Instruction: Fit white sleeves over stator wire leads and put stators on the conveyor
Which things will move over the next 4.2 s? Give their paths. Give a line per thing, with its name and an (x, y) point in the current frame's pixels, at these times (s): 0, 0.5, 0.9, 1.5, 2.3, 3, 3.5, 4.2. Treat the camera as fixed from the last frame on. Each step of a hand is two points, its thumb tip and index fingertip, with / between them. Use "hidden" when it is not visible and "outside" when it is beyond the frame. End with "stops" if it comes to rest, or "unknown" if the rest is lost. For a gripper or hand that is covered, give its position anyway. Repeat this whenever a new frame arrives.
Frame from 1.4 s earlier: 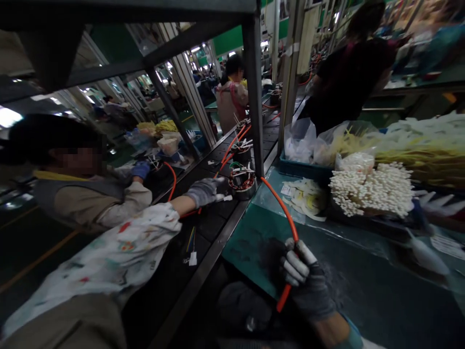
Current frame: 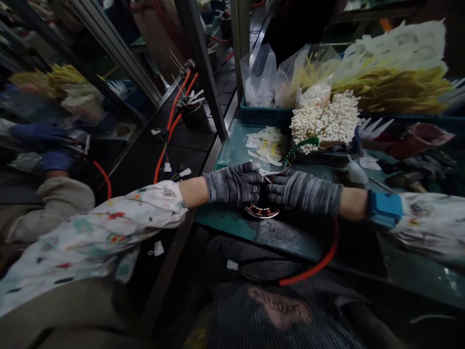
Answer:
motor stator with orange cable and white sleeves: (262, 197) (265, 198) (268, 199) (277, 205) (265, 195) (265, 198) (260, 199) (264, 209)
left hand: (251, 196)/(253, 205) (257, 207)/(258, 193) (296, 191)/(306, 192) (301, 212)/(299, 189) (274, 165)/(273, 158) (267, 204)/(265, 203) (265, 225)/(270, 217) (268, 239)/(266, 190)

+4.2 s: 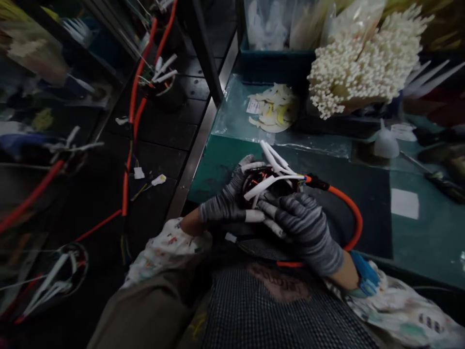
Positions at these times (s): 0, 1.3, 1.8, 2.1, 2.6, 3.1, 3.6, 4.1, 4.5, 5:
motor stator with orange cable and white sleeves: (263, 189) (285, 195) (286, 190) (290, 192) (293, 193) (301, 195) (297, 192) (260, 178) stops
left hand: (266, 222)/(267, 167) (280, 226)/(299, 189) (294, 229)/(276, 181) (297, 218)/(290, 175) (295, 218)/(292, 175) (297, 221)/(306, 184) (296, 212)/(297, 176) (253, 182)/(256, 152) (256, 196)/(264, 186) (265, 198)/(267, 188)
right hand: (266, 211)/(259, 203) (290, 213)/(301, 173) (288, 209)/(309, 173) unknown

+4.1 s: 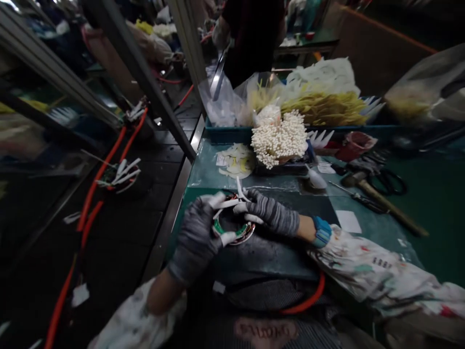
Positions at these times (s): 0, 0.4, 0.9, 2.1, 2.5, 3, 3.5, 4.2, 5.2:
white cable tie: hidden hidden hidden hidden (238, 210) (246, 223) (249, 230) (248, 216) (254, 199)
left hand: (229, 226)/(226, 200) (232, 241)/(239, 229) (242, 241)/(241, 231) (253, 238)/(243, 230) (252, 235)/(246, 234) (255, 236)/(244, 232) (252, 236)/(246, 230) (240, 238)/(241, 231) (245, 237)/(237, 231)
right hand: (242, 216)/(232, 215) (293, 160)/(298, 152) (304, 155)/(302, 152) unknown

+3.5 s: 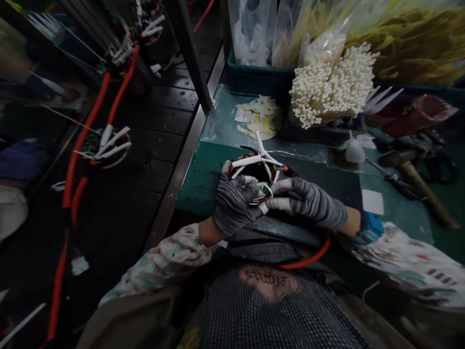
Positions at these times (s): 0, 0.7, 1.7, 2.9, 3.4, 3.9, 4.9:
white cable tie: (268, 192) (267, 178) (276, 162) (279, 160) stops
white cable tie: hidden hidden hidden hidden (264, 181) (266, 200) (264, 201)
left hand: (268, 198)/(263, 192) (254, 199)/(257, 192) (258, 199)/(252, 192) (261, 201)/(255, 193) stops
right hand: (274, 202)/(266, 202) (265, 162)/(265, 145) (286, 113)/(290, 105) unknown

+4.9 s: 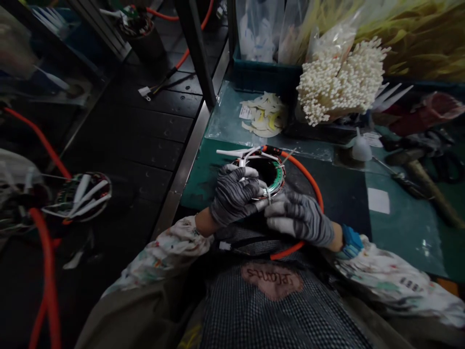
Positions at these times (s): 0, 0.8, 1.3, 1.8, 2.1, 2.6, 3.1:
motor stator with orange cable and white sleeves: (261, 177) (261, 181) (260, 183) (261, 197) (260, 198) (283, 194) (295, 182)
small translucent glue bottle: (361, 148) (355, 144) (285, 213) (287, 230) (288, 229) (317, 219) (321, 195)
white cable tie: (288, 157) hidden hidden (287, 224) (287, 223) (310, 201) hidden
white cable tie: (269, 197) (263, 211) (259, 219) (271, 246) (270, 246) (295, 236) (315, 222)
right hand: (265, 215)/(261, 213) (347, 148)/(361, 144) (281, 218)/(279, 204) (278, 237)/(274, 222) (277, 229)/(276, 225) (303, 220)/(301, 210) (312, 192)/(316, 188)

